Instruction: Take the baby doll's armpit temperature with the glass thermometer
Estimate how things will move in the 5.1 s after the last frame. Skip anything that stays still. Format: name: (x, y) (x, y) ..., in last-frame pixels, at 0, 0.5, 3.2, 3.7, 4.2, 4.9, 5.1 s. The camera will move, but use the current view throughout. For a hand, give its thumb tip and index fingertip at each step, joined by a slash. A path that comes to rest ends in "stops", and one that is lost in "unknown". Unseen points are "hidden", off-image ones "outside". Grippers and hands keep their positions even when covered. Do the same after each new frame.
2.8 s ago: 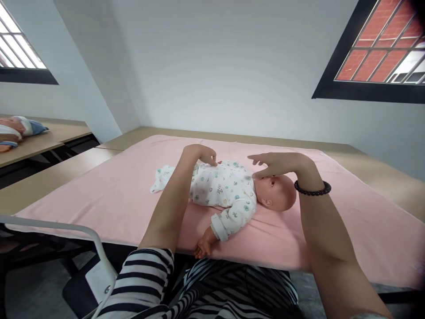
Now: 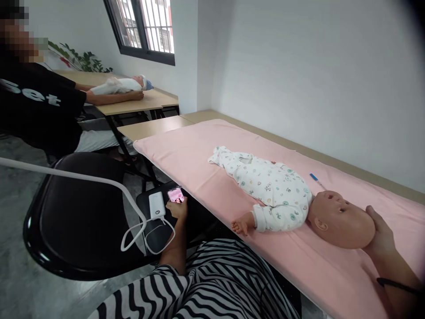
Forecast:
smartphone: (176, 196) (180, 194) hidden (190, 202) stops

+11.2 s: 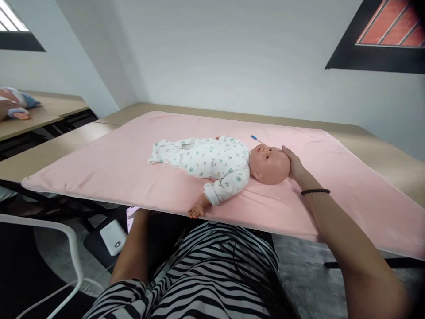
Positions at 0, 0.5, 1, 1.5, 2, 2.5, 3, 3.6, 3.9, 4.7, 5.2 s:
white patterned baby onesie: (211, 160) (211, 160) (211, 160) (214, 161) (205, 148) (200, 145) (207, 160) (206, 161) (206, 164) (206, 157) (206, 157)
right hand: (281, 145)/(266, 150) (281, 145)/(267, 150) (280, 146)/(266, 149) (248, 150)/(243, 145) (242, 146)/(241, 152) (241, 151)/(237, 153) (241, 154)/(238, 157) (242, 156)/(239, 159) (240, 158)/(236, 159) (238, 151)/(238, 153) (223, 158)/(216, 154)

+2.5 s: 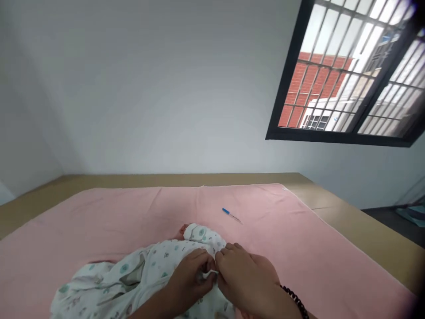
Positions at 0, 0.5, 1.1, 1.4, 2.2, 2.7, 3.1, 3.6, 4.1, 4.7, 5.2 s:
white patterned baby onesie: (159, 275) (174, 303) (173, 303) (174, 312) (170, 307) (171, 300) (171, 303) (171, 304) (170, 302) (168, 306) (168, 308)
left hand: (208, 274)/(207, 275) (213, 281)/(210, 277) (218, 280)/(215, 274) (216, 283)/(213, 280) (198, 278)/(195, 267) (193, 275)/(194, 266) (194, 280)/(192, 273) (195, 275)/(192, 271) (195, 274)/(192, 267) (194, 275)/(191, 268) (194, 276)/(192, 271)
right hand: (223, 274)/(218, 274) (222, 273)/(219, 275) (224, 275)/(220, 278) (222, 284)/(217, 280) (218, 277)/(218, 276) (198, 304)/(186, 293) (198, 305)/(189, 287) (198, 305)/(192, 284) (197, 302)/(192, 273) (198, 302)/(192, 282) (197, 303)/(190, 277)

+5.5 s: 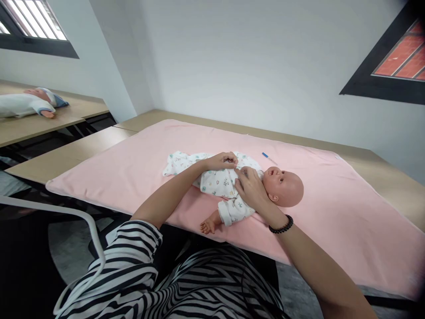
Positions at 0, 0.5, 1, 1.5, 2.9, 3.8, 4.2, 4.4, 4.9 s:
left hand: (236, 167)/(235, 167) (236, 168)/(235, 168) (236, 170)/(233, 167) (236, 168)/(235, 167) (222, 170)/(222, 169) stops
right hand: (237, 179)/(233, 169) (237, 179)/(235, 170) (237, 180)/(236, 172) (237, 179)/(236, 168) (221, 185)/(222, 172) (222, 185)/(221, 172) (222, 185)/(222, 172) (222, 185)/(222, 170) (240, 176)/(237, 163)

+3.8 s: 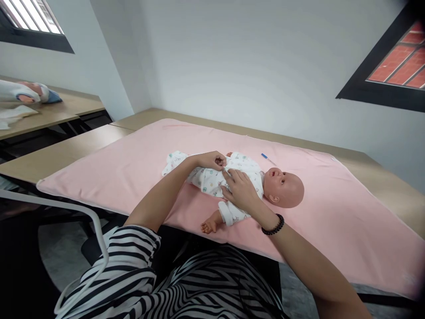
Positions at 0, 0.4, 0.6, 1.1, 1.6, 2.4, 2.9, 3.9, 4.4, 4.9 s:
right hand: (223, 185)/(222, 172) (223, 185)/(223, 172) (223, 186)/(223, 170) (242, 176)/(239, 164) (254, 178)/(247, 173) (257, 181)/(251, 180) (259, 173)/(255, 173) (255, 174)/(252, 173) stops

